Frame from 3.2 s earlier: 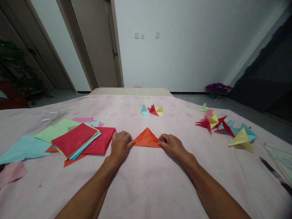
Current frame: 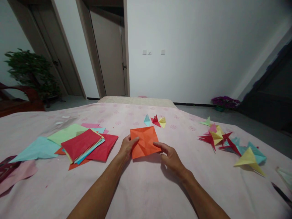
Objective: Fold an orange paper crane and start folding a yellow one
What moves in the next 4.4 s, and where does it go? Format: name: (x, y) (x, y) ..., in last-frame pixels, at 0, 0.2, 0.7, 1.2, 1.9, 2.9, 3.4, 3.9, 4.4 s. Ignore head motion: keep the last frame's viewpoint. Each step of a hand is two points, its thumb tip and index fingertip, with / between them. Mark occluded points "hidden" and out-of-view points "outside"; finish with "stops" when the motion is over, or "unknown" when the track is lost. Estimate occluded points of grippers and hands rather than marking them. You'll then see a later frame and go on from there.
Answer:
orange origami paper: (145, 142) (143, 144) (146, 145) (145, 148) (148, 148) (150, 143) (149, 148) stops
left hand: (140, 137)/(139, 135) (140, 139)/(138, 136) (144, 148)/(143, 137) (144, 146)/(146, 139) (149, 152)/(150, 142) (145, 140)/(149, 138) (144, 141)/(148, 140) (145, 141)/(149, 140) (148, 152)/(150, 145)

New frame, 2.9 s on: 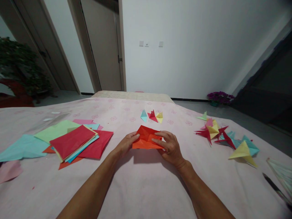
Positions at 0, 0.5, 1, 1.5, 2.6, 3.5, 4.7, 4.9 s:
orange origami paper: (147, 139) (146, 144) (145, 146) (144, 145) (147, 148) (155, 138) (153, 140) (153, 142)
left hand: (142, 135)/(146, 134) (141, 136)/(145, 135) (141, 136)/(146, 136) (145, 148)/(147, 141) (146, 154)/(151, 152) (155, 144)/(154, 144) (147, 142)/(145, 133) (147, 141)/(142, 128)
right hand: (158, 145)/(152, 140) (159, 146)/(153, 142) (156, 150)/(152, 147) (156, 151)/(150, 149) (153, 143)/(153, 142) (160, 135)/(160, 137) (156, 140)/(157, 143) (156, 138)/(156, 140)

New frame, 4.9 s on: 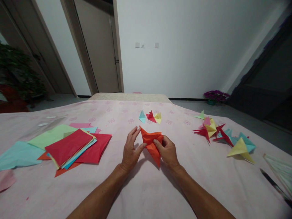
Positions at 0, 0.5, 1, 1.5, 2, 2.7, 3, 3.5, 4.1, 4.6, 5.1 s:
orange origami paper: (151, 144) (150, 150) (151, 149) (151, 142) (150, 143) (148, 144) (148, 144) (149, 142) (151, 149) (144, 141) (147, 141)
left hand: (145, 143)/(141, 130) (145, 155)/(144, 149) (141, 142)/(137, 144) (146, 145)/(144, 135) (146, 145)/(147, 139) (146, 146)/(144, 144) (144, 144)/(142, 147) (148, 146)/(147, 138) (149, 144)/(151, 145) (144, 140)/(147, 144) (148, 142)/(150, 143)
right hand: (154, 140)/(154, 141) (151, 145)/(151, 146) (151, 145)/(152, 144) (155, 142)/(155, 145) (154, 146)/(154, 149) (153, 145)/(152, 146) (153, 145)/(152, 147) (154, 144)/(153, 146) (153, 140)/(152, 141) (156, 149)/(149, 142) (152, 145)/(154, 145)

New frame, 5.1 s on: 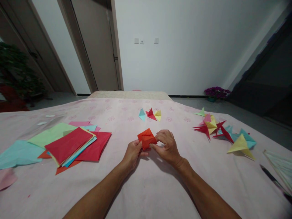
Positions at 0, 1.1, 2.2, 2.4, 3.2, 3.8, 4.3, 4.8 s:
orange origami paper: (147, 139) (151, 138) (147, 144) (150, 144) (146, 142) (148, 137) (148, 140) (131, 154)
left hand: (148, 140)/(150, 141) (151, 144)/(153, 142) (146, 139)/(145, 141) (151, 144)/(148, 144) (143, 137)/(144, 140) (146, 139)/(144, 136) (149, 144)/(146, 142) (132, 161)/(130, 156)
right hand: (152, 143)/(155, 143) (154, 139)/(154, 132) (150, 139)/(149, 139) (153, 136)/(154, 142) (148, 141)/(149, 146) (154, 137)/(152, 143) (159, 136)/(156, 140) unknown

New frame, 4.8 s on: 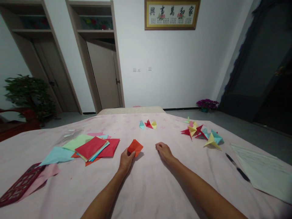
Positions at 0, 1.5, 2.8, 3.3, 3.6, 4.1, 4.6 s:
orange origami paper: (135, 148) (134, 148) (137, 142) (138, 142) (138, 142) (141, 143) (143, 144)
left hand: (136, 151)/(135, 150) (135, 152)/(133, 151) (138, 144)/(136, 143) (139, 144)/(137, 143) (139, 145)/(138, 144) (140, 147)/(139, 142) (141, 149)/(141, 146)

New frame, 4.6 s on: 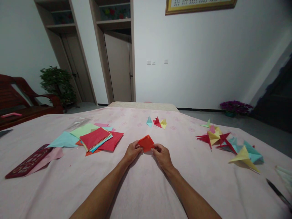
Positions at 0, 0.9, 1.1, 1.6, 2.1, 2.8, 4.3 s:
left hand: (143, 150)/(144, 146) (146, 144)/(145, 145) (147, 145)/(146, 145) (148, 147)/(149, 147) (149, 146)/(150, 146) (148, 146)/(148, 145) (152, 147)/(150, 144)
right hand: (152, 149)/(151, 147) (155, 148)/(154, 139) (156, 148)/(154, 138) (158, 149)/(156, 138) (161, 147)/(157, 141) (156, 149)/(154, 146) (158, 149)/(154, 144)

